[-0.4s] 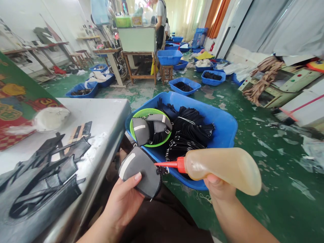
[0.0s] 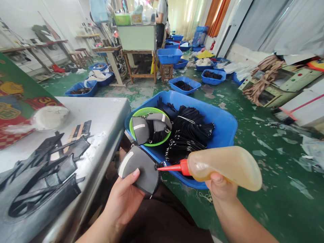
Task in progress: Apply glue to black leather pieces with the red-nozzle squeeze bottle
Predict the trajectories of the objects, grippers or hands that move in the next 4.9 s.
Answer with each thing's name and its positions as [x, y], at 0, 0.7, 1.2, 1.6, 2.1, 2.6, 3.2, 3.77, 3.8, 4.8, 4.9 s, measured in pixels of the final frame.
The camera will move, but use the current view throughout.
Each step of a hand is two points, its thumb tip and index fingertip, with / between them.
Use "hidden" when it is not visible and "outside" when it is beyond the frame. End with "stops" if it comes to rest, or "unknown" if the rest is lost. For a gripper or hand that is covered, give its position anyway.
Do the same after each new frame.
red-nozzle glue squeeze bottle: [219, 166] [217, 179] [223, 165] [227, 156] [232, 145] [224, 143] [232, 143] [247, 147] [248, 148] [230, 161] [226, 162]
gray-backed leather piece with buckles: [140, 169] [141, 167] [141, 167] [131, 163] [142, 125] [141, 125] [141, 132] stops
left hand: [141, 168]/[139, 152] [137, 161]/[142, 152] [139, 162]/[145, 155] [122, 155]/[132, 146] [142, 124]/[139, 121] [140, 124]/[140, 118] [172, 151]/[172, 148] [193, 161]/[199, 151] [193, 161]/[199, 152] [147, 172]/[143, 157] [144, 172]/[141, 157]
right hand: [213, 172]/[216, 155] [214, 187]/[207, 171] unknown

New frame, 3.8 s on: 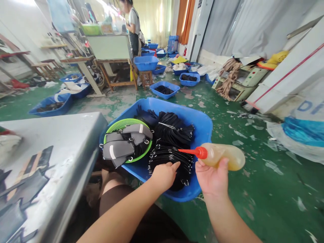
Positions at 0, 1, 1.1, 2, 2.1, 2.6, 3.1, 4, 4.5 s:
red-nozzle glue squeeze bottle: [220, 156] [203, 178] [201, 179] [197, 179] [200, 179] [200, 188] [196, 202] [200, 169] [194, 166]
gray-backed leather piece with buckles: hidden [123, 205] [120, 207] [117, 216] [116, 215] [114, 208] [112, 200] [119, 217] [120, 226]
left hand: [177, 174]/[180, 164] [117, 210]/[116, 188] [113, 213]/[113, 188] [105, 224]/[113, 196] [105, 221]/[112, 194] [106, 217]/[115, 193] [100, 209]/[108, 183] [105, 230]/[125, 198] [102, 240]/[124, 198]
right hand: [228, 158]/[214, 149] [199, 190]/[199, 171] [194, 191]/[195, 173] [193, 188]/[189, 173] [197, 188]/[193, 171] [196, 198]/[186, 182] [199, 221]/[185, 194] [194, 181]/[192, 154] [186, 176]/[183, 161]

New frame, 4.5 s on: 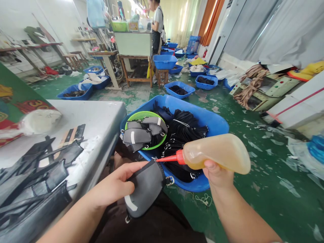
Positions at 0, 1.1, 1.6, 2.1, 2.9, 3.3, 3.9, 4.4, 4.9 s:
red-nozzle glue squeeze bottle: [214, 153] [219, 174] [210, 142] [216, 138] [246, 150] [242, 150] [222, 157] [215, 159] [217, 161]
gray-backed leather piece with buckles: [145, 188] [144, 180] [99, 119] [97, 116] stops
gray-backed leather piece with buckles: hidden hidden hidden hidden hidden [175, 164] [153, 193] [152, 197] [151, 190]
left hand: [135, 192]/[153, 165] [136, 179]/[146, 154] [90, 105]/[91, 104] unknown
right hand: [206, 159]/[202, 149] [212, 179]/[205, 163] [215, 140]/[210, 138] [221, 137]/[213, 135] [257, 151]/[239, 146] [250, 152]/[233, 147] [218, 165]/[214, 155] [208, 167]/[210, 156] [215, 167]/[210, 159]

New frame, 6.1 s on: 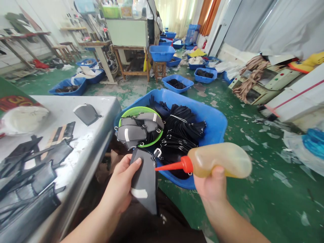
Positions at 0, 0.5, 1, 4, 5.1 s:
red-nozzle glue squeeze bottle: [217, 161] [174, 154] [213, 159] [197, 142] [251, 152]
gray-backed leather piece with buckles: [144, 181] [144, 175] [139, 176] [85, 113] [86, 110]
left hand: [144, 158]/[141, 157] [147, 164]/[149, 162] [138, 166]/[139, 158] [71, 108]/[74, 107] [177, 152]/[173, 156]
right hand: [218, 167]/[205, 153] [186, 147]/[165, 146] [211, 164]/[207, 152] [201, 143]/[198, 138] [263, 158]/[239, 145]

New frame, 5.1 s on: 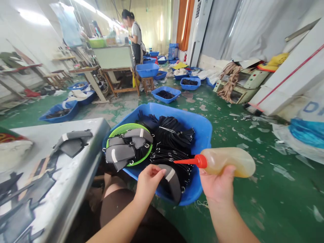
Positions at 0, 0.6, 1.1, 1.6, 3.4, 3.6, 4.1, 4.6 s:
red-nozzle glue squeeze bottle: [225, 162] [200, 167] [191, 173] [192, 174] [152, 178] [154, 173] [185, 171] [186, 170]
gray-backed leather piece with buckles: [170, 181] [125, 227] [121, 238] [119, 235] [120, 195] [124, 194] [123, 201] [125, 203]
left hand: [165, 168]/[162, 173] [135, 203]/[133, 198] [131, 213]/[134, 204] [128, 208]/[129, 202] [129, 188]/[131, 180] [129, 191]/[130, 180] [114, 195]/[119, 180] [117, 196]/[124, 186]
right hand: [234, 167]/[216, 155] [199, 179]/[193, 164] [185, 184]/[181, 169] [188, 184]/[184, 170] [159, 172]/[141, 172] [164, 165]/[147, 165] [181, 179]/[183, 163] [181, 177]/[181, 163]

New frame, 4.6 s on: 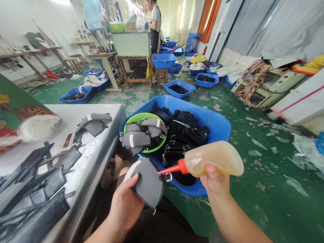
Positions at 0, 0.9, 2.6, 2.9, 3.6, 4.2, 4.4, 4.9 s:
red-nozzle glue squeeze bottle: [211, 159] [214, 167] hidden [210, 144] [244, 151] [236, 154] [237, 162] [221, 177]
gray-backed leather piece with buckles: [145, 181] [143, 175] hidden [66, 137] stops
gray-backed leather piece with buckles: hidden hidden hidden hidden hidden [167, 201] [144, 186] [136, 192]
left hand: [140, 173]/[145, 166] [137, 171]/[140, 159] unknown
right hand: [207, 165]/[205, 153] [212, 173]/[207, 164] unknown

